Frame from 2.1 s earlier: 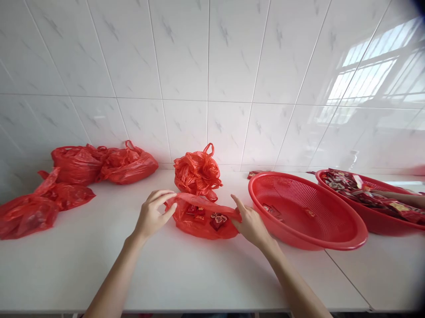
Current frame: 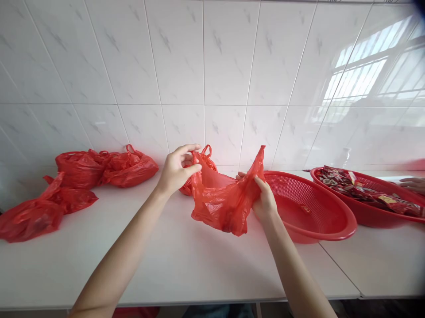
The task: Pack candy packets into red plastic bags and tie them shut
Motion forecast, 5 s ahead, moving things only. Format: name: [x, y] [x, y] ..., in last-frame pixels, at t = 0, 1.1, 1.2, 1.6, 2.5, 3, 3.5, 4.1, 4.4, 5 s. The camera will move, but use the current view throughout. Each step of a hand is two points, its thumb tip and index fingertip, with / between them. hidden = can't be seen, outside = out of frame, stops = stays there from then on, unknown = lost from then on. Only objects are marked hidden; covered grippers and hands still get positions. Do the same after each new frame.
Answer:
red plastic bag with candy packets: [222, 203] [221, 204] [216, 203] [205, 207] [214, 210] [216, 210] [223, 211] stops
left hand: [204, 166]/[202, 148] [205, 176]/[203, 179] [202, 171]/[199, 176] [204, 162]/[199, 172] [218, 153]/[220, 165] [229, 152]/[222, 166] [224, 148]/[223, 159] [205, 163]/[214, 158] [196, 177]/[196, 156] [200, 177]/[205, 168]
right hand: [254, 174]/[245, 175] [255, 174]/[246, 179] [253, 174]/[242, 176] [243, 184]/[235, 175] [225, 168]/[222, 178] [222, 172]/[223, 181] [233, 175]/[228, 183] [239, 172]/[235, 178] stops

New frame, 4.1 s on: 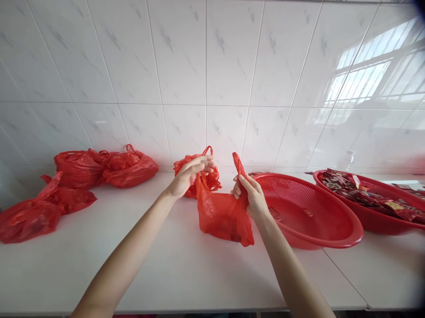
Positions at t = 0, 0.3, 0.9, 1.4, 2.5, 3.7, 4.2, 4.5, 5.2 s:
left hand: [206, 165]/[215, 160] [196, 180]/[197, 158] [200, 179]/[205, 170] [203, 178]/[202, 173] [197, 173]/[198, 164] [222, 171]/[224, 168] [222, 173]/[221, 175] [224, 176]/[224, 177] [226, 174]/[224, 183]
right hand: [241, 175]/[236, 182] [242, 175]/[238, 182] [242, 175]/[239, 182] [245, 175]/[241, 181] [247, 175]/[243, 181] [221, 179]/[226, 186] [224, 188]/[227, 188] [229, 186]/[225, 184] [228, 186]/[225, 177]

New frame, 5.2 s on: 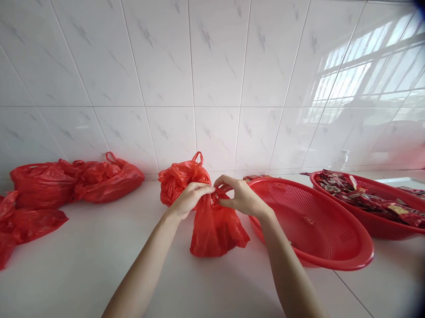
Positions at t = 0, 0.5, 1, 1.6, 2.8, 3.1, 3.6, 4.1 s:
red plastic bag with candy packets: [216, 229] [207, 220] [207, 224] [213, 227] [198, 235] [199, 226] [204, 229] [223, 206]
left hand: [217, 188]/[215, 198] [208, 182]/[214, 190] [192, 196]/[193, 194] [212, 199]/[215, 188] [197, 173]/[196, 176] [199, 175]/[199, 179] [202, 178]/[198, 167] [230, 203]/[230, 193]
right hand: [219, 201]/[216, 191] [215, 192]/[211, 193] [235, 221]/[231, 225] [215, 186]/[218, 189] [186, 217]/[182, 216] [189, 219]/[188, 211] [196, 200]/[200, 206] [214, 179]/[215, 184]

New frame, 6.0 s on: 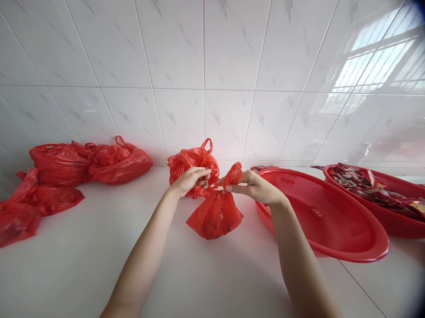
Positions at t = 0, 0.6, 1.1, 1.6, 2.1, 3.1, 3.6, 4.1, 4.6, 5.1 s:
red plastic bag with candy packets: [215, 213] [217, 216] [219, 217] [210, 222] [221, 209] [104, 196] [77, 193] stops
left hand: [213, 170]/[206, 181] [213, 174]/[205, 184] [216, 172]/[221, 182] [211, 160]/[215, 171] [218, 172]/[222, 158] unknown

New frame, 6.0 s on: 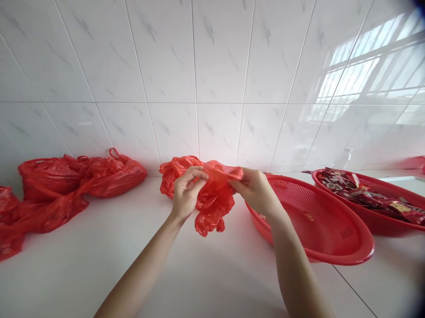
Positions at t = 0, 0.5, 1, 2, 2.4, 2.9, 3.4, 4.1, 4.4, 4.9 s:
empty red plastic bag: [214, 194] [230, 181] [228, 180] [232, 190] [224, 200] [211, 195] [203, 212] [197, 241] [201, 228] [200, 240]
left hand: [208, 178]/[209, 178] [226, 196]/[224, 179] [215, 186]/[205, 184] [195, 184]/[204, 181] [196, 184]/[201, 186] [197, 186]/[205, 176] [170, 189]/[181, 180] [182, 244]/[176, 241] [182, 235]/[178, 235] [185, 242]/[180, 249]
right hand: [228, 179]/[225, 181] [238, 166]/[232, 170] [248, 165]/[247, 171] [249, 177]/[243, 155] [247, 205]/[245, 162] [223, 209]/[222, 215] [226, 228]/[229, 221] [223, 254]/[222, 258] [219, 248]/[236, 251] [214, 242]/[222, 251]

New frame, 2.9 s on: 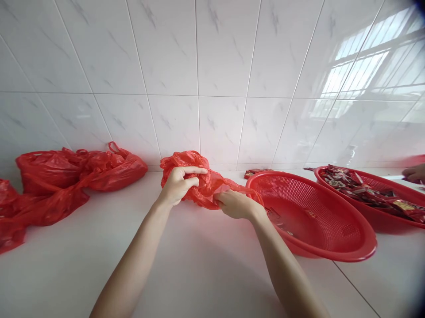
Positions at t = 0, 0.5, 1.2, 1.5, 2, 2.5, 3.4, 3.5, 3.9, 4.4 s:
empty red plastic bag: [214, 191] [205, 207] [199, 235] [203, 223] [202, 235] [208, 229] [207, 237] stops
left hand: [199, 182]/[207, 171] [172, 184]/[183, 175] [184, 239]/[178, 236] [183, 229]/[180, 229] [187, 237]/[181, 243] [196, 233]/[186, 241] [189, 243]/[192, 246] [190, 243]/[193, 245] [186, 258]/[188, 245] [182, 246]/[187, 236]
right hand: [225, 204]/[224, 211] [228, 223]/[231, 216] [225, 249]/[224, 253] [220, 243]/[238, 246] [216, 237]/[225, 246] [228, 238]/[229, 237] [224, 248]/[224, 237] [224, 250]/[226, 238] [231, 252]/[229, 236] [231, 245]/[230, 231]

